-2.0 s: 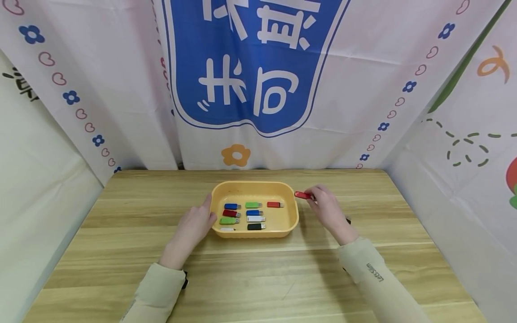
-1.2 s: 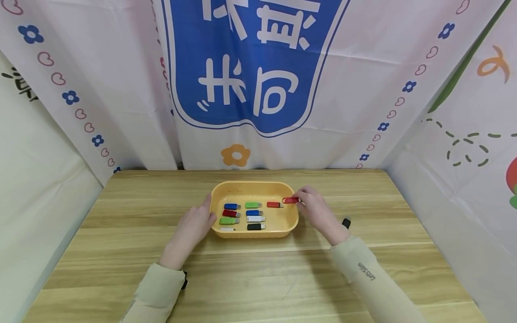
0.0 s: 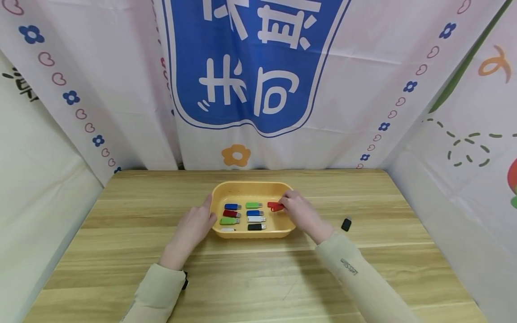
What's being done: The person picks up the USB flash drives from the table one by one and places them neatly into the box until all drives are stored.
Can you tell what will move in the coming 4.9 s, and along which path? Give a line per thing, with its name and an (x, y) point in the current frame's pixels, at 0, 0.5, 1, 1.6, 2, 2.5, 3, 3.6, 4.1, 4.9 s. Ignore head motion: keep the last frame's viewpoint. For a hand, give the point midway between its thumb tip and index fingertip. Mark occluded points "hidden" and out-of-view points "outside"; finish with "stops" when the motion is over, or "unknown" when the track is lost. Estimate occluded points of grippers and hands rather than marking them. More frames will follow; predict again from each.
right hand: (274, 207) (271, 207) (270, 209) (272, 208) (273, 209) (273, 209) (271, 207) (273, 199) (299, 194) (338, 215)

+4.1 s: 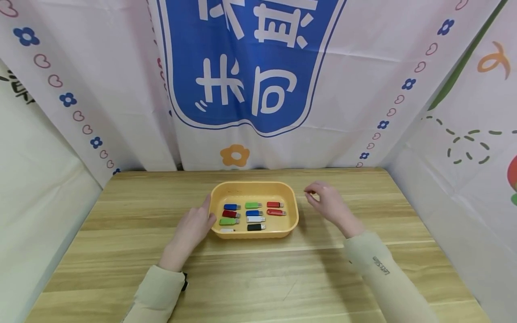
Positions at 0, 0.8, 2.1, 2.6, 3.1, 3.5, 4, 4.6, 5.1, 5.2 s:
black USB flash drive: (346, 223) (346, 223) (337, 220) (328, 214) (316, 205) (305, 202) (293, 204) (281, 211) (277, 215) (277, 215)
right hand: (298, 194) (338, 214) (330, 220) (323, 214) (311, 207) (300, 203) (286, 205) (275, 212) (270, 216) (270, 216)

